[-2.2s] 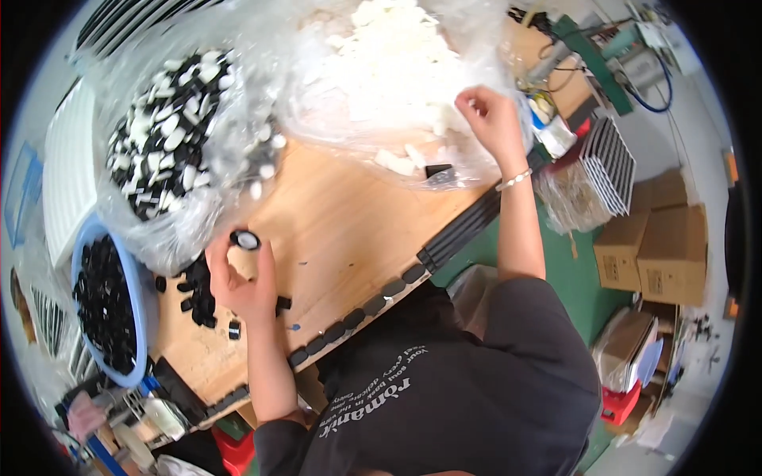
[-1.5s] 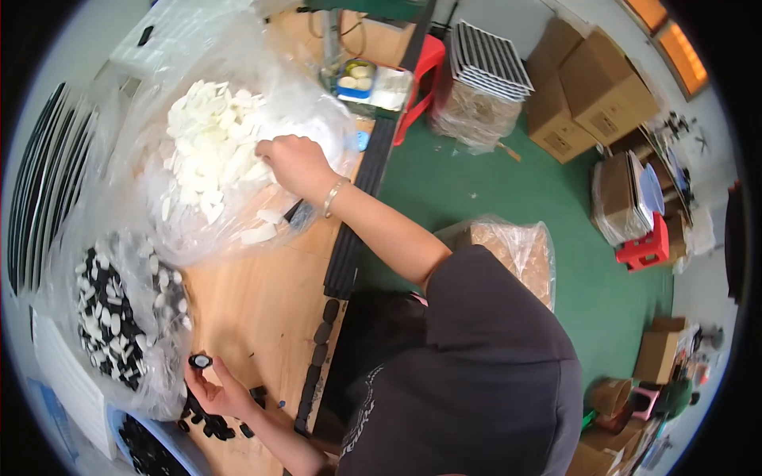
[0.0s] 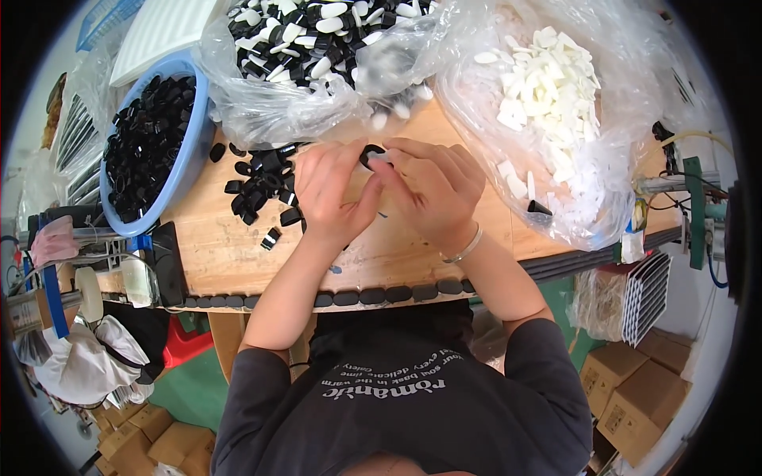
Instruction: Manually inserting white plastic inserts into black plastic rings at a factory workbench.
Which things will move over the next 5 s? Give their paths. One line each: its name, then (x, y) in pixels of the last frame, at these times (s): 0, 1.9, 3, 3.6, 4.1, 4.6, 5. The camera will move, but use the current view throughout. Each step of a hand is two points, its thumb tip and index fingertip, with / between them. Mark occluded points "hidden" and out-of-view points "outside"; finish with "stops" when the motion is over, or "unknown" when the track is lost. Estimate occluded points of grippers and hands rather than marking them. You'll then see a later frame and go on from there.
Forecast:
black plastic ring with white insert: (373, 156) (370, 164) (383, 163) (376, 161) (384, 167) stops
left hand: (377, 171)/(363, 141) (367, 171)/(359, 142) (378, 172)/(375, 144) (374, 171)/(367, 141) (387, 178)/(381, 144) (366, 165)/(365, 156) (366, 162)/(366, 156)
right hand: (382, 158)/(399, 163) (385, 184)/(381, 164) (393, 167)/(402, 163) (391, 174)/(392, 159) (389, 171)/(378, 155) stops

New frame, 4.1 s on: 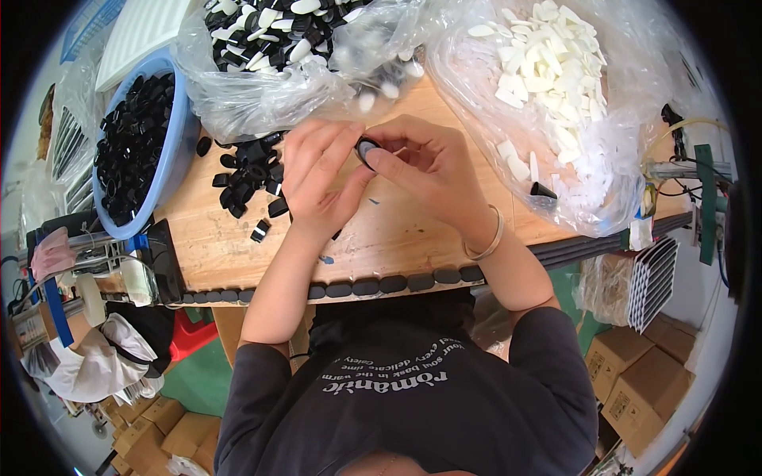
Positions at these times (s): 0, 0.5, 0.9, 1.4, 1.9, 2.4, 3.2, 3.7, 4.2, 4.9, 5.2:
black plastic ring with white insert: (368, 152) (362, 152) (362, 155) (373, 144) (372, 138) (342, 137) (357, 138) (364, 143) (375, 147) (381, 134) (397, 120)
left hand: (374, 164)/(362, 128) (350, 151)/(348, 142) (349, 147)/(349, 141) (360, 159)/(360, 123) (377, 157)/(368, 122) (348, 150)/(334, 111) (357, 153)/(344, 115) (364, 158)/(359, 122) (372, 165)/(368, 127) (376, 155)/(375, 120) (355, 139)/(357, 130)
right hand: (374, 157)/(361, 140) (370, 161)/(359, 142) (371, 161)/(356, 140) (375, 147)/(373, 130) (373, 139)/(373, 125) (426, 90)/(422, 82) (445, 76)/(452, 79) (377, 148)/(382, 145) (377, 144)/(370, 124) (381, 137)/(375, 114) (402, 121)/(392, 105)

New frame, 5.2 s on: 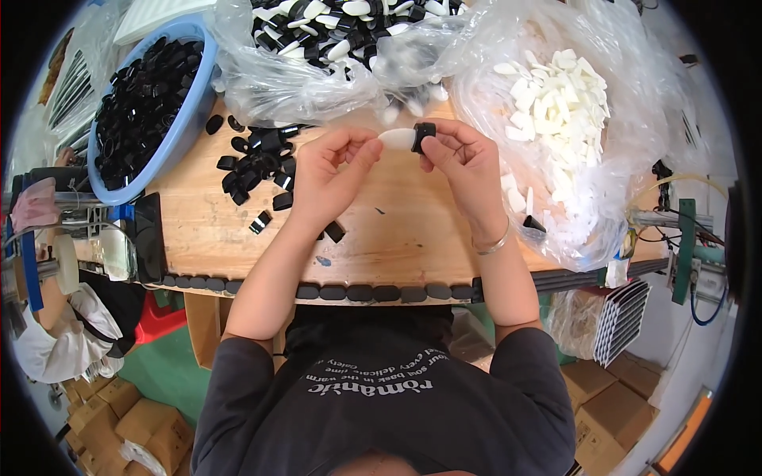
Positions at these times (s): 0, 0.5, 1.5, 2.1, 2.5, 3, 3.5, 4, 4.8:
black plastic ring with white insert: (420, 138) (439, 130) hidden hidden hidden hidden hidden hidden hidden
black plastic ring: hidden hidden hidden (343, 151) (366, 152) (375, 153) (386, 138) (398, 129) (385, 142)
white plastic insert: hidden hidden (509, 95) (411, 136) (394, 149) (391, 156) (403, 141) (388, 130) (395, 141)
left hand: (377, 148)/(379, 139) (355, 142)/(352, 129) (304, 163)/(297, 139) (342, 159)/(347, 141) (362, 170)/(368, 146) (372, 170)/(382, 141) (370, 148)/(369, 133) (369, 143)/(369, 138) (372, 150)/(368, 150)
right hand: (426, 140)/(419, 122) (445, 123)/(440, 107) (507, 107)/(510, 96) (410, 143)/(412, 130) (397, 155)/(398, 141) (389, 165)/(391, 151) (391, 154)/(387, 130) (401, 141)/(417, 111) (393, 154)/(419, 118)

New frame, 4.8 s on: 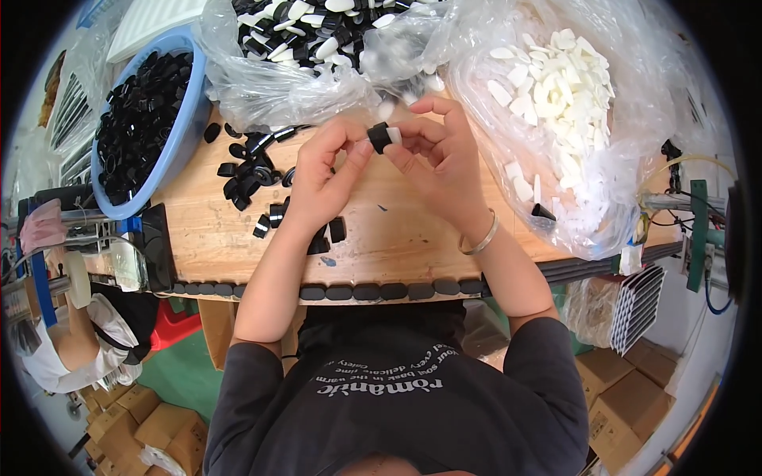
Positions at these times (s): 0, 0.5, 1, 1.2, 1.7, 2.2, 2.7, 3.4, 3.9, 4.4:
black plastic ring: (380, 138) (379, 142) (382, 143) (383, 149) (387, 152) (378, 144) (376, 142) (381, 148) stops
white plastic insert: (391, 136) (387, 143) (384, 144) (384, 149) (391, 150) (381, 145) (380, 141) (376, 143) (373, 145) (364, 151)
left hand: (368, 147)/(364, 147) (371, 157)/(372, 145) (372, 157)/(372, 121) (379, 161)/(379, 126) (385, 165)/(385, 128) (378, 157)/(374, 123) (376, 156)/(372, 122) (377, 158)/(380, 125) (369, 144)/(369, 139) (367, 160)/(363, 161)
right hand: (389, 149)/(412, 111) (390, 157)/(402, 127) (389, 159)/(400, 143) (385, 161)/(394, 149) (402, 150)/(402, 144) (390, 158)/(388, 147) (389, 157)/(390, 143) (384, 162)/(384, 139) (389, 160)/(390, 141) (390, 165)/(389, 149)

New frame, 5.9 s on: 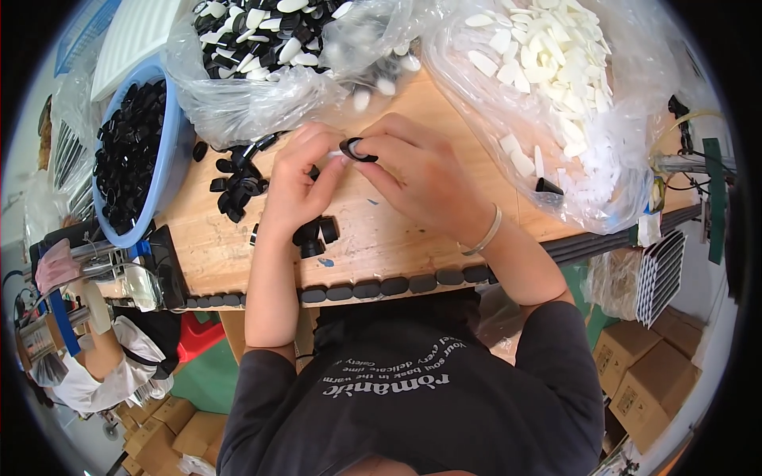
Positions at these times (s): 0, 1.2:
black plastic ring: (358, 150) (328, 143)
white plastic insert: (346, 151) (328, 143)
left hand: (341, 162)/(346, 146) (347, 157)/(316, 120)
right hand: (367, 164)/(363, 153) (536, 44)/(539, 39)

